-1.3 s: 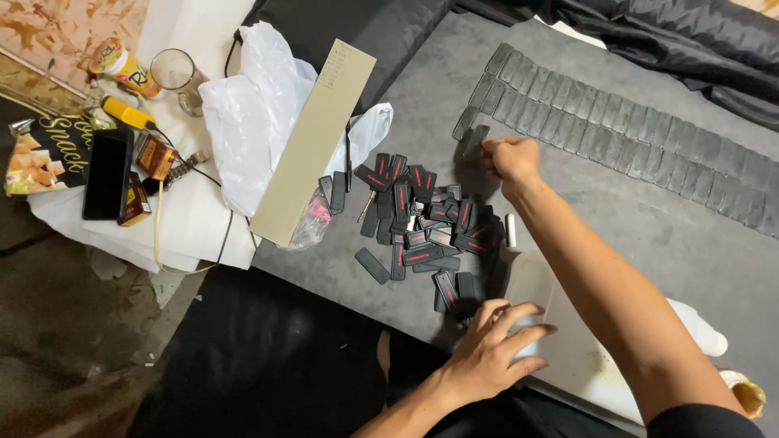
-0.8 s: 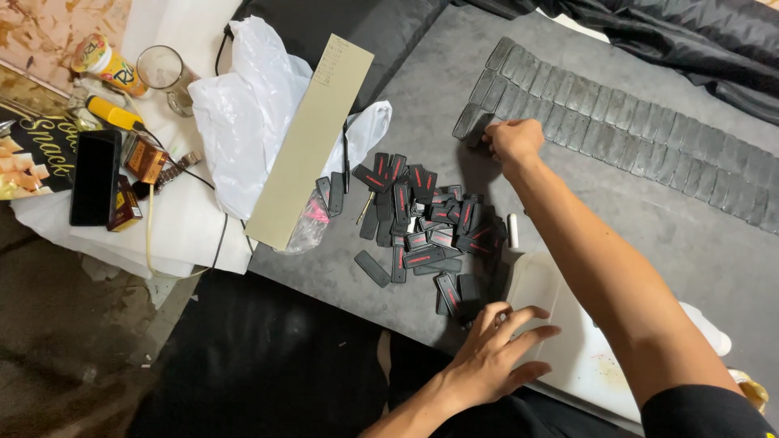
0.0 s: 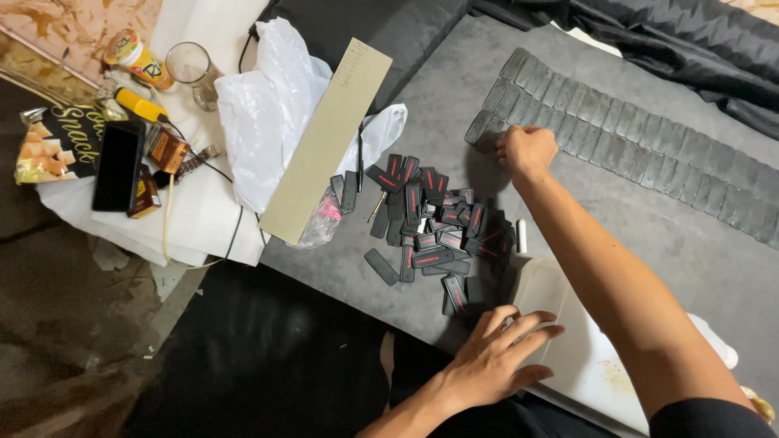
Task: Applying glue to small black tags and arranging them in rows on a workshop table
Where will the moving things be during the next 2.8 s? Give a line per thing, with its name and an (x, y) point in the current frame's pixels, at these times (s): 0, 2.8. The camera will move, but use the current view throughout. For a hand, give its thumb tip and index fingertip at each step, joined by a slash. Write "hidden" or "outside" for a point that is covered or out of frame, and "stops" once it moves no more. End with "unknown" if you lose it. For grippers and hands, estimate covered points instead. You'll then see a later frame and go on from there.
black smartphone: (118, 167) (157, 185)
left hand: (549, 370)/(556, 330) (130, 200)/(108, 170)

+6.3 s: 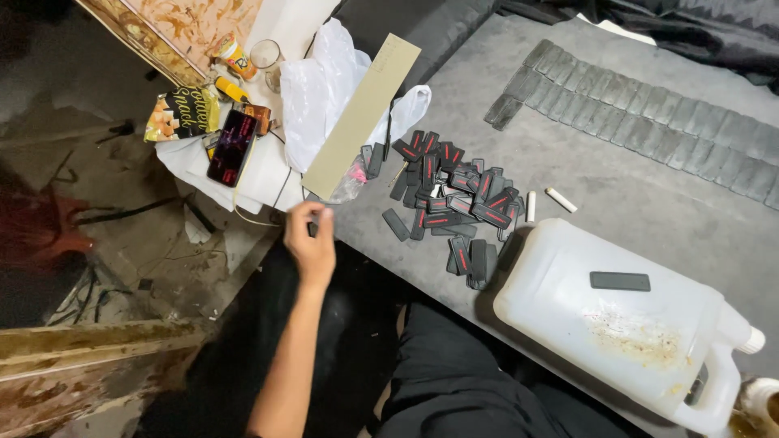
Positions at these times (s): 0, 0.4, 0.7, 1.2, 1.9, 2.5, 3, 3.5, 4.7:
left hand: (327, 210)/(320, 208) (547, 314)/(541, 321) (622, 390)/(625, 409) (628, 416)/(624, 411) (564, 382)/(563, 379) (508, 332)/(504, 340) (531, 344)/(542, 333) (550, 366)/(539, 368) (619, 416)/(619, 431)

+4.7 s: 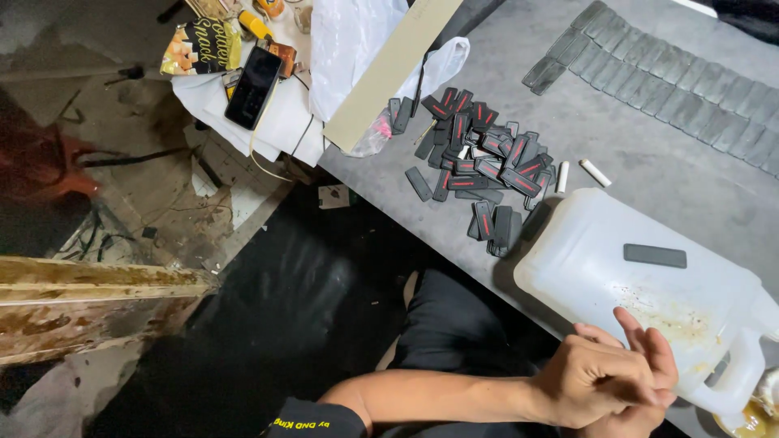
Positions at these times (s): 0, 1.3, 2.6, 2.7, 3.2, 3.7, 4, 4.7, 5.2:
black rectangular tag: (655, 255) (655, 255) (686, 304) (691, 304) (694, 303) (685, 299) (678, 303) (667, 301) (667, 301)
white glue applicator stick: hidden hidden outside outside outside outside outside (717, 310) (654, 292)
left hand: (655, 393)/(654, 407) outside (667, 295)/(674, 277) (670, 291)/(672, 277) (666, 282)/(667, 274) (659, 293)/(665, 283) (655, 294)/(659, 288) (645, 270)/(652, 271) (635, 259)/(652, 264)
right hand: (670, 388)/(646, 332) outside/(703, 381) outside outside outside outside outside (718, 313)/(720, 308) (665, 301)/(667, 298)

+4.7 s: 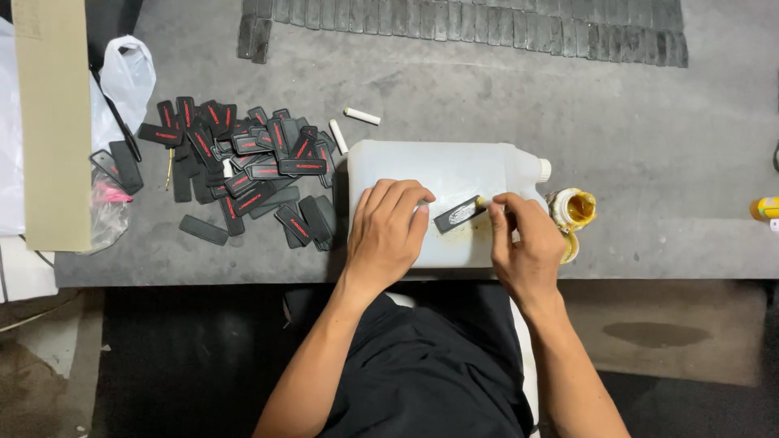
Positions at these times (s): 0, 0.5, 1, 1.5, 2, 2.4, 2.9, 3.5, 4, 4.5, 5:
white glue applicator stick: (489, 203) (438, 217) (454, 214) (447, 233) (486, 210) (492, 191) (490, 203) (462, 229) (453, 205) (450, 227) (444, 227)
left hand: (425, 206)/(431, 202) (412, 202)/(427, 197) stops
right hand: (490, 205)/(490, 200) (454, 220)/(454, 216) (467, 216)/(464, 213) (464, 232)/(461, 230) (497, 213)/(496, 211) (500, 192)/(498, 192) (502, 204)/(498, 203) (480, 226)/(477, 225) (469, 212)/(464, 211) (468, 225)/(463, 225) (464, 225)/(458, 226)

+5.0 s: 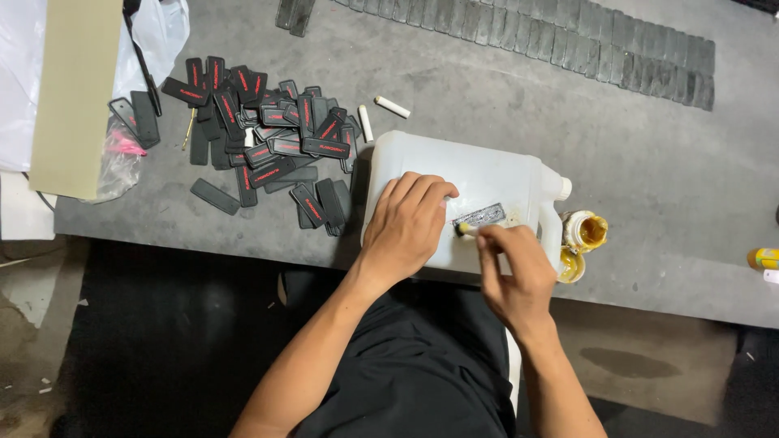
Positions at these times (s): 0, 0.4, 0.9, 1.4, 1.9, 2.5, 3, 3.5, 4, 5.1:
black rectangular tag: (480, 219) (480, 219) (480, 219) (480, 219) (486, 221) (486, 225) (495, 220) (482, 214) (427, 109) (315, 21)
white glue applicator stick: (472, 230) (468, 222) (520, 200) (462, 254) (599, 257) (588, 255) stops
left hand: (437, 200)/(453, 195) (440, 199)/(453, 195) (439, 199)/(454, 194) (442, 199)/(457, 195) (466, 240)/(466, 223) (461, 230)/(468, 224) (467, 221)/(475, 210) (448, 224)/(447, 206) (395, 205)/(405, 196) (401, 202)/(418, 194)
right hand: (486, 230)/(480, 231) (484, 221)/(481, 219) (526, 203)/(522, 201) (470, 258)/(466, 256) (592, 262)/(606, 261) (626, 281)/(631, 273) (531, 265)/(519, 262) (491, 229)/(473, 230) (437, 119)/(430, 133) (325, 25)/(328, 30)

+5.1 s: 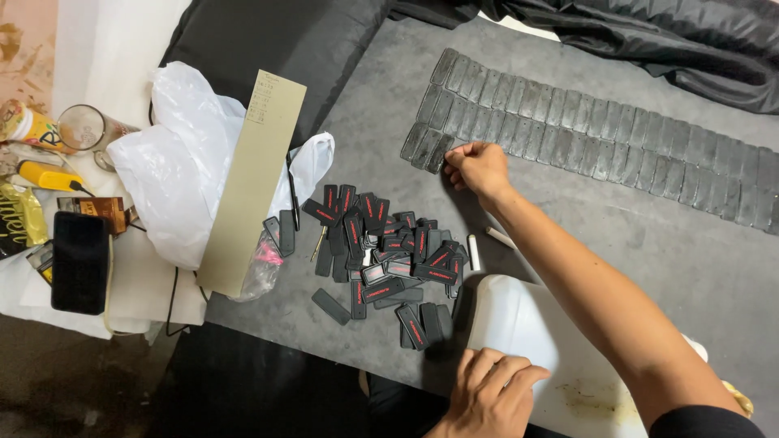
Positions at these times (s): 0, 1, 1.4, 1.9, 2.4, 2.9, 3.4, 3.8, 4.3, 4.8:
black rectangular tag: hidden hidden hidden hidden hidden hidden hidden (429, 336) (427, 331) (435, 306)
left hand: (523, 375)/(544, 373) (484, 354)/(494, 339) (445, 270)/(419, 238) (440, 313)/(430, 282) (423, 331)/(455, 320) (429, 335)/(451, 328) (431, 344)/(442, 334) (417, 347)/(427, 327) (415, 337)/(425, 320) (420, 310)/(430, 302)
right hand: (447, 153)/(449, 158) (538, 231)/(530, 230) (695, 405)/(679, 391) outside outside outside outside outside outside outside

